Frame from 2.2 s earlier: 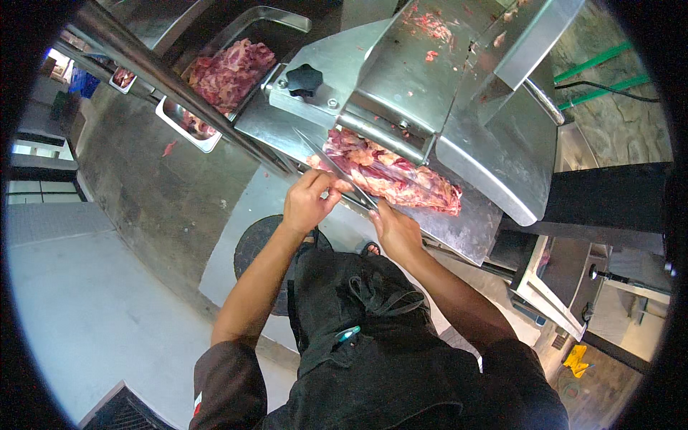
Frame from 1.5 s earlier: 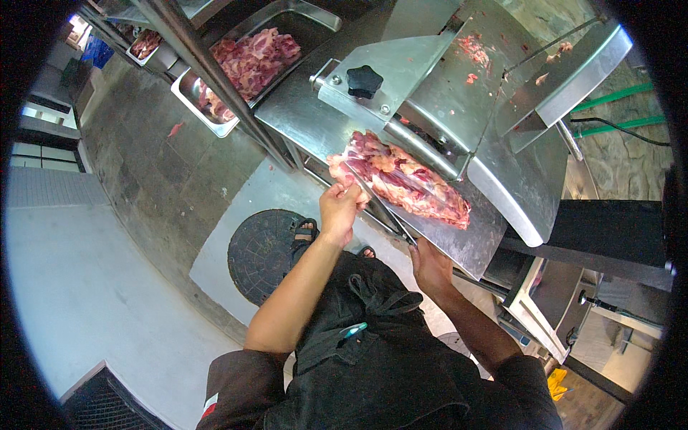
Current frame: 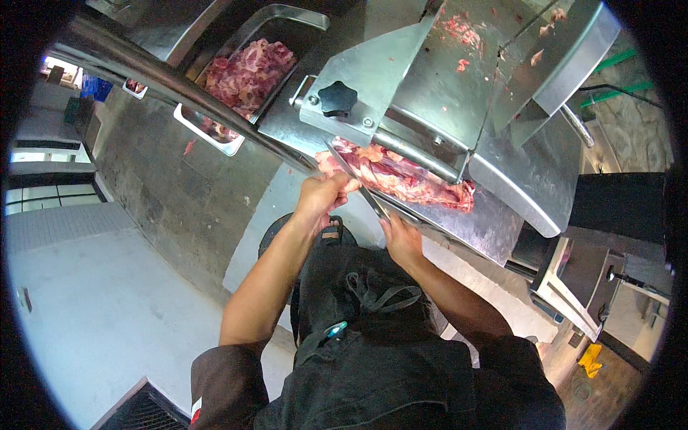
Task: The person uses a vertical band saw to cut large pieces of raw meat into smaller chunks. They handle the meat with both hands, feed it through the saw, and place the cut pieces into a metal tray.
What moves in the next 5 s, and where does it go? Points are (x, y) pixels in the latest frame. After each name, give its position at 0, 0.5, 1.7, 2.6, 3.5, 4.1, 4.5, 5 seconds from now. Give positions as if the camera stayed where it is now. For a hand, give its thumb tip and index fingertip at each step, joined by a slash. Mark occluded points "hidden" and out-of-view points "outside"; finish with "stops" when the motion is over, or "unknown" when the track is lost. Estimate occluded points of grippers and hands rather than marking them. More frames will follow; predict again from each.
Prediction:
green-handled knife: (365, 193) (358, 188) (342, 173) (328, 150) (358, 228) (435, 296) (503, 265) (512, 255)
large piece of raw meat: (402, 178) (402, 178) (402, 178) (402, 178) (402, 178) (402, 178) (390, 169) (408, 171)
small meat trimming: (330, 166) (328, 167) (321, 170) (315, 167) hidden hidden hidden hidden
left hand: (345, 173)/(346, 178) (346, 194)/(336, 175) (333, 177)/(325, 176) (329, 185)/(319, 186) (198, 145)/(195, 151) (251, 173)/(247, 169) (344, 144)/(337, 131) (341, 149)/(337, 136)
right hand: (379, 220)/(387, 217) (365, 209)/(373, 208) (349, 201)/(356, 199) (329, 193)/(335, 189) (376, 255)/(384, 249) (431, 314)/(437, 319) (491, 277)/(505, 277) (484, 224)/(505, 214)

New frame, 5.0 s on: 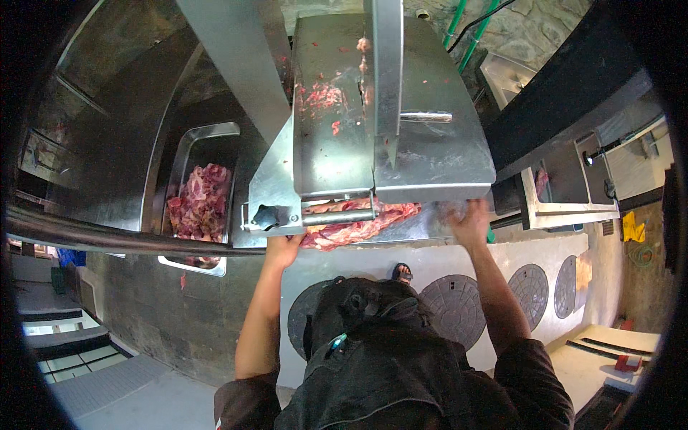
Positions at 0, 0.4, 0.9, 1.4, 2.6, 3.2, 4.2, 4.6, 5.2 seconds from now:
large piece of raw meat: (355, 225) (350, 235) (424, 285) (495, 269) (444, 150) (450, 145) (451, 147) stops
left hand: (304, 229)/(296, 219) (303, 234)/(292, 228) (368, 282)/(375, 262) (484, 267)/(491, 219) (504, 171)/(522, 121) (500, 164)/(507, 119) (503, 160)/(507, 119) (503, 156)/(507, 119) (504, 166)/(510, 123)
right hand: (450, 213)/(462, 194) (387, 230)/(390, 206) (478, 304)/(478, 268) (525, 332)/(534, 294) (518, 175)/(519, 139) outside outside outside (541, 115)/(516, 74)

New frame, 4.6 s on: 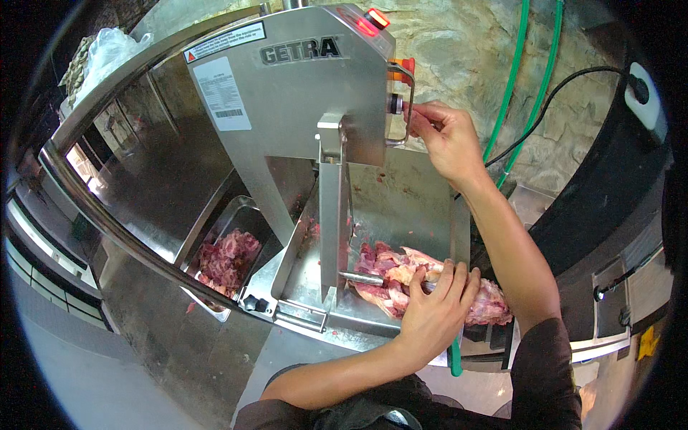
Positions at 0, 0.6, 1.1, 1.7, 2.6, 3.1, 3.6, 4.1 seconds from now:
large piece of raw meat: (428, 285) (432, 289) (425, 288) (422, 263) (448, 253) (457, 245) (454, 241) (455, 233)
steel sliding saw table: (400, 226) (400, 226) (400, 226) (401, 218) (417, 266) (415, 268) (418, 260) (418, 251)
steel pusher arm with handle: (333, 231) (333, 231) (333, 231) (331, 224) (358, 233) (366, 230) (369, 227) (373, 225)
left hand: (459, 303)/(471, 271) (458, 312)/(472, 275) (461, 308)/(474, 272) (379, 302)/(390, 274) (407, 312)/(401, 299) (416, 293)/(406, 282) (418, 289)/(410, 278) (418, 280)/(410, 273)
right hand: (405, 117)/(399, 110) (493, 272)/(484, 228) (477, 325)/(491, 286) (473, 290)/(474, 245) (477, 292)/(487, 248) (476, 288)/(492, 244) (476, 284)/(491, 238) (477, 274)/(492, 232)

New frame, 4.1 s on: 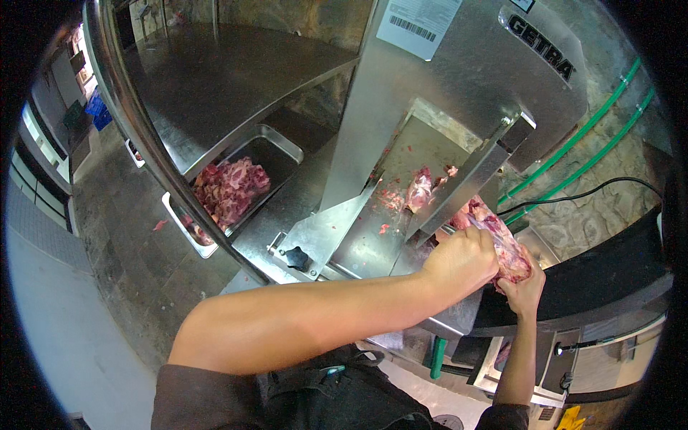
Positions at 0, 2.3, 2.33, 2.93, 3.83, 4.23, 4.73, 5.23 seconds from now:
large piece of raw meat: (490, 236) (490, 266) (490, 266) (492, 262) (491, 244) (494, 238) (495, 231) (498, 217)
steel sliding saw table: (454, 242) (465, 279) (465, 279) (465, 271) (458, 255) (459, 251) (459, 240) (463, 224)
steel pusher arm with handle: (457, 193) (454, 215) (454, 215) (460, 207) (453, 200) (455, 194) (458, 187) (458, 180)
left hand: (473, 261)/(467, 252) (477, 308)/(470, 290) (478, 307)/(472, 290) (477, 298)/(468, 284) (472, 278)/(466, 265) (472, 271)/(466, 260) (474, 259)/(469, 246) (471, 241)/(466, 231)
right hand: (500, 280)/(519, 248) (487, 291)/(508, 261) (487, 290)/(507, 260) (490, 281)/(510, 255) (492, 275)/(513, 244) (500, 271)/(514, 237) (499, 261)/(516, 228) (498, 251)/(517, 221)

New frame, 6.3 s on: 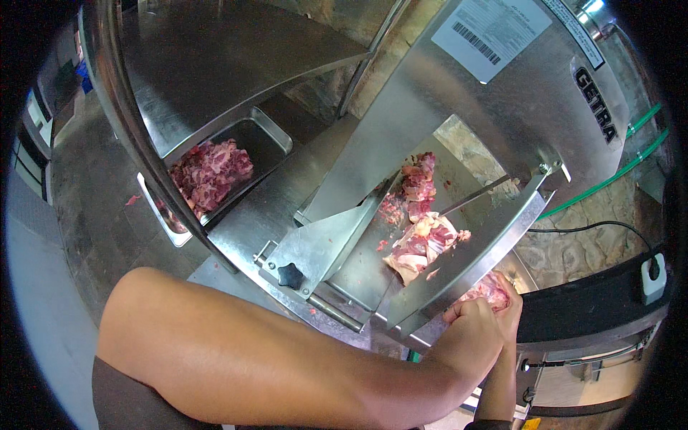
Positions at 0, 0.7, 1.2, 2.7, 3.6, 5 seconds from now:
large piece of raw meat: (484, 293) (481, 287) (482, 274) (490, 246) (463, 352) (405, 341)
steel sliding saw table: (462, 296) (458, 292) (455, 278) (453, 248) (446, 262) (446, 262)
steel pusher arm with handle: (478, 263) (476, 250) (466, 241) (470, 214) (479, 203) (479, 203)
bunch of raw meat chunks: (421, 220) (421, 220) (421, 220) (421, 220) (421, 220) (457, 199)
left hand: (461, 342)/(458, 328) (471, 324)/(467, 311) (466, 311)/(462, 299) (472, 270)/(466, 261) (402, 418)/(406, 399) (358, 365)/(347, 348)
right hand: (471, 304)/(491, 277) (477, 296)/(494, 274) (476, 290)/(497, 266) (480, 264)/(502, 240) (448, 381)/(452, 358) (414, 207)/(389, 168)

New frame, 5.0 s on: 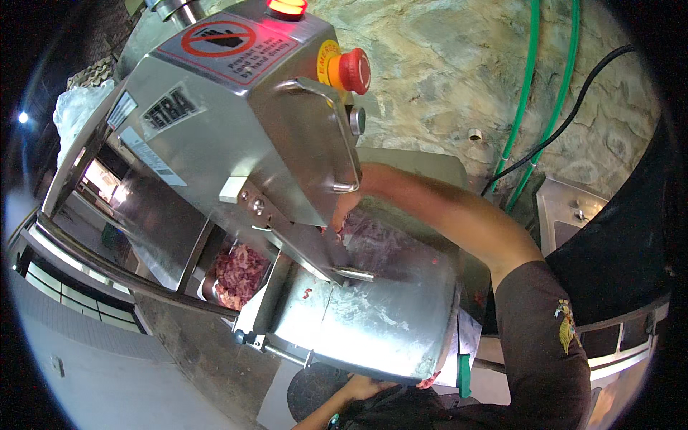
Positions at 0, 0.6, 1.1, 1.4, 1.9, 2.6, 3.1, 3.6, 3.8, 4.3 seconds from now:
bunch of raw meat chunks: (340, 224) (355, 202) (443, 225) (479, 297) (417, 402) (234, 376) (247, 268) (262, 254) (257, 248) (254, 252)
small raw meat chunk: hidden hidden hidden hidden hidden hidden (224, 363) (219, 339) (225, 335) hidden
left hand: (397, 387)/(393, 372) (393, 375)/(388, 365) (365, 369)/(365, 362) (388, 388)/(390, 374) (405, 398)/(413, 373) (238, 373)/(249, 356) (218, 352)/(223, 352) (212, 329)/(220, 329) (219, 325)/(227, 325) (230, 310)/(223, 306)
right hand: (345, 239)/(317, 213) (366, 216)/(353, 195) (434, 229)/(439, 193) (461, 311)/(472, 275) (412, 412)/(425, 389) (251, 371)/(254, 362) (265, 250)/(264, 255) (265, 249)/(273, 244) (267, 259)/(278, 247) (254, 294)/(260, 275)

